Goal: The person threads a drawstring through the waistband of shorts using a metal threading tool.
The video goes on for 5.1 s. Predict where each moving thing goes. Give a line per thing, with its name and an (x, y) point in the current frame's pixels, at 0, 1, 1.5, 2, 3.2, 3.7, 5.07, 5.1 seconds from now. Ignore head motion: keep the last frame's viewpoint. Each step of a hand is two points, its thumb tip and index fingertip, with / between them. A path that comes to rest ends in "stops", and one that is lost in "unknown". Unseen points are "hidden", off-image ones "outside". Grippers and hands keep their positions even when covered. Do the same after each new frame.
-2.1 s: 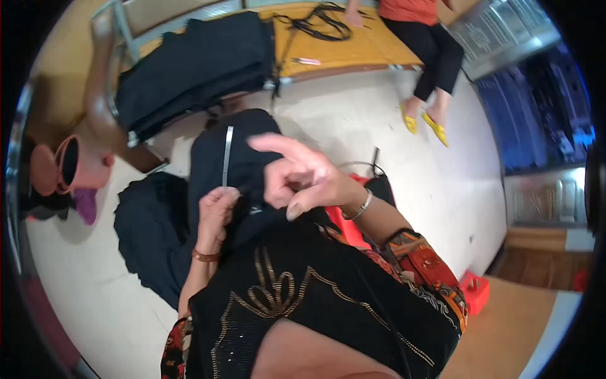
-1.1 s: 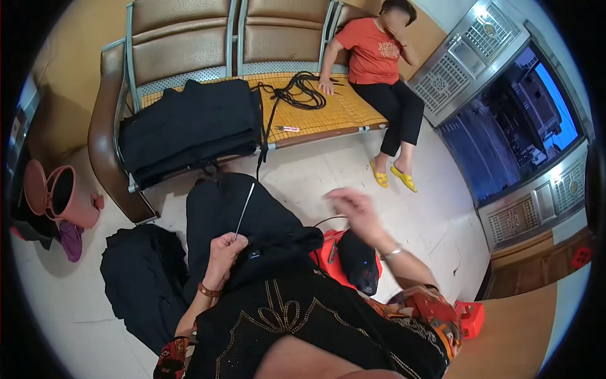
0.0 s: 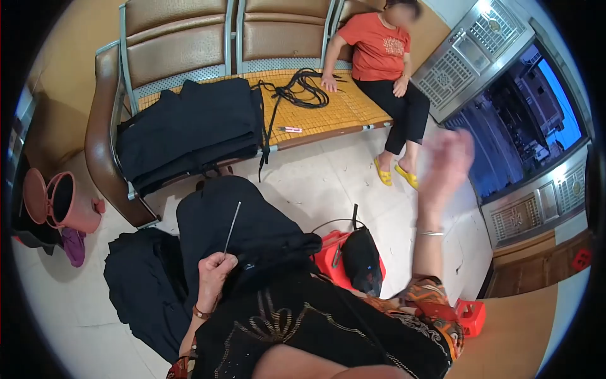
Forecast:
thin metal threading tool: (230, 234) (230, 222) (239, 225) (237, 229) (215, 214) (215, 224) (225, 218) (228, 217)
black shorts: (239, 229) (231, 219) (254, 222) (219, 231) (211, 242) (210, 246) (218, 236) (220, 233)
left hand: (234, 263)/(236, 266) (229, 250)/(232, 253) (238, 254)/(240, 258) (233, 252)/(235, 257) (230, 239)/(230, 241) (229, 239)/(229, 240) (231, 243)/(233, 247) (231, 243)/(234, 247)
right hand: (452, 147)/(451, 131) (246, 244)/(251, 253) (350, 179)/(346, 164) (240, 247)/(237, 250) (244, 252)/(231, 239) (239, 235)/(231, 232) (241, 239)/(239, 237) (241, 239)/(240, 237)

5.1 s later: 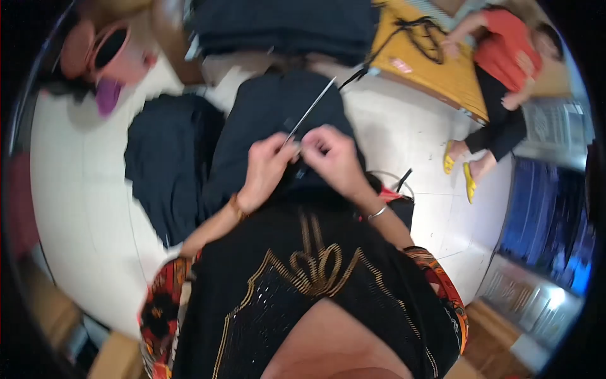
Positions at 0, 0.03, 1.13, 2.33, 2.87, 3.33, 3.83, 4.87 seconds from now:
thin metal threading tool: (304, 117) (308, 117) (296, 123) (220, 147) (210, 169) (228, 174) (207, 154) (209, 168)
black shorts: (284, 133) (286, 131) (300, 124) (292, 139) (296, 142) (291, 142) (289, 139) (286, 143)
left hand: (296, 147)/(296, 153) (297, 148)/(296, 153) (290, 150)/(293, 155) (218, 172)/(216, 171) (209, 196)/(211, 195) (236, 209)/(231, 200) (209, 183)/(200, 178) (200, 188)/(197, 185)
right hand: (309, 148)/(309, 145) (310, 148)/(310, 145) (301, 153)/(306, 152) (360, 154)/(360, 151) (360, 176)/(359, 176) (360, 208)/(361, 197) (377, 172)/(381, 167) (399, 180)/(392, 167)

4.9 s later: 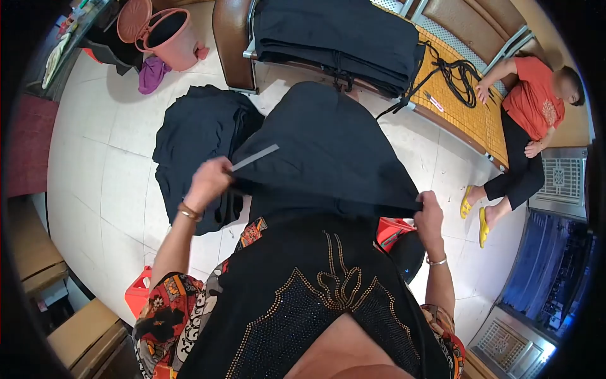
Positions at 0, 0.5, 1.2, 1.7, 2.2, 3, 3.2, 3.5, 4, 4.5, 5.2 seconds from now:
thin metal threading tool: (246, 162) (231, 147) (216, 132) (208, 193) (177, 173) (241, 150) (267, 143) (301, 156) (318, 144) (331, 156) (273, 136)
black shorts: (322, 156) (340, 107) (359, 53) (359, 53) (359, 53) (359, 53) hidden hidden hidden hidden hidden
black shorts: (199, 147) (199, 147) (199, 147) (200, 162) (202, 169) (349, 225) (346, 194) (348, 192) (352, 195) (354, 201) (339, 199)

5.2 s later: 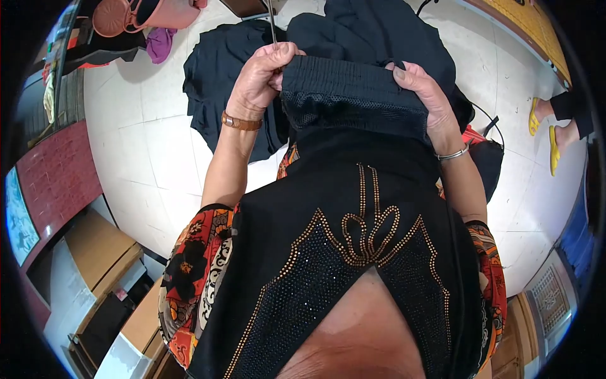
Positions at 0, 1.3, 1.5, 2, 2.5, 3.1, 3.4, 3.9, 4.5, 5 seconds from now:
thin metal threading tool: (274, 33) (288, 40) (281, 34) (269, 54) (271, 69) (280, 63) stops
black shorts: (365, 71) (361, 64) (363, 65) (361, 63) (372, 69) (377, 73) (378, 77) (376, 79) (374, 81) (393, 74)
left hand: (290, 48)/(299, 56) (286, 63)/(285, 76) (286, 52)/(288, 67) (277, 51)/(277, 62) (277, 58)/(279, 70) (281, 50)/(283, 62) (278, 51)/(281, 63) (276, 54)/(280, 65) stops
right hand: (392, 74)/(382, 69) (332, 114)/(336, 97) (330, 117)/(324, 102) (337, 115)/(320, 103) (344, 117)/(332, 107) (475, 120)/(471, 117) (452, 129)/(448, 128) (416, 145)/(414, 146) (428, 140)/(423, 147) (469, 111)/(465, 115)

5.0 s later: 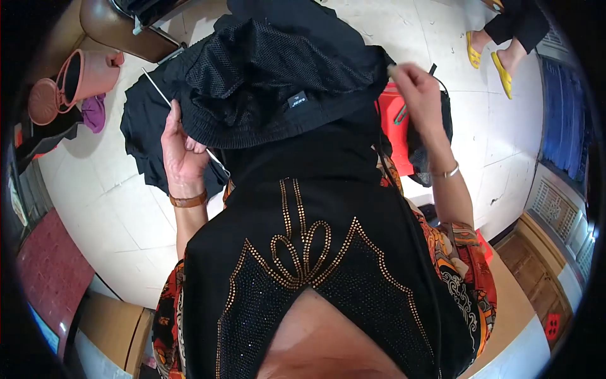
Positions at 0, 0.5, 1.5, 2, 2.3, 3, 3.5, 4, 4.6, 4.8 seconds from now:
thin metal threading tool: (177, 114) (175, 116) (165, 107) (157, 109) (159, 110) (157, 118) (263, 77) (254, 76) (331, 106) (328, 112)
black shorts: (282, 76) (279, 84) (285, 73) (280, 62) (278, 65) (282, 73) (288, 66) (296, 66) (291, 65) (284, 66)
left hand: (175, 104)/(178, 115) (173, 110)/(178, 111) (166, 98)/(176, 92) (152, 98)/(154, 108) (152, 97)/(157, 108) (154, 111)/(170, 106) (262, 101)/(267, 94) (262, 107)/(270, 109) (312, 110)/(321, 94) (314, 118)/(324, 101)
right hand: (387, 75)/(385, 80) (391, 70)/(391, 69) (395, 57)/(380, 56) (401, 46)/(386, 44) (397, 49)/(380, 45) (391, 52)/(376, 55) (391, 49)/(373, 48) (400, 46)/(385, 43) (395, 66)/(387, 68) (378, 65)/(377, 66)

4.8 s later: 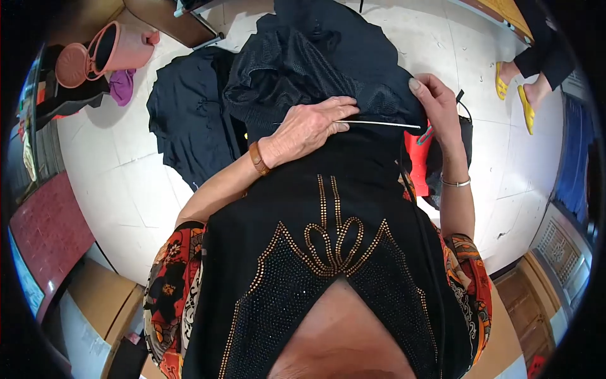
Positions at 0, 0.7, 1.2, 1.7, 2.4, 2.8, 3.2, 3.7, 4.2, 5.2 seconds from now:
thin metal threading tool: (358, 122) (214, 61) (204, 76) (218, 128) (244, 56) (300, 79) (271, 57) (199, 98) (226, 62) (191, 99)
black shorts: (322, 71) (303, 78) (300, 74) (286, 133) (305, 73) (306, 65) (295, 60) (280, 61) (280, 66) (272, 76)
left hand: (344, 125)/(356, 111) (228, 68)/(237, 74) (220, 85)/(220, 88) (214, 164)/(211, 160) (238, 84)/(236, 92) (296, 95)/(289, 97) (271, 83)/(274, 86) (200, 67)/(209, 53) (226, 79)/(236, 81) (195, 108)/(210, 118)
right hand: (410, 84)/(409, 85) (383, 110)/(394, 111) (385, 115)/(398, 111) (377, 161)/(392, 162) (369, 120)/(367, 105) (357, 121)/(355, 103) (323, 107)/(323, 90) (297, 96)/(297, 98) (346, 25)/(332, 25) (335, 16)/(326, 19)

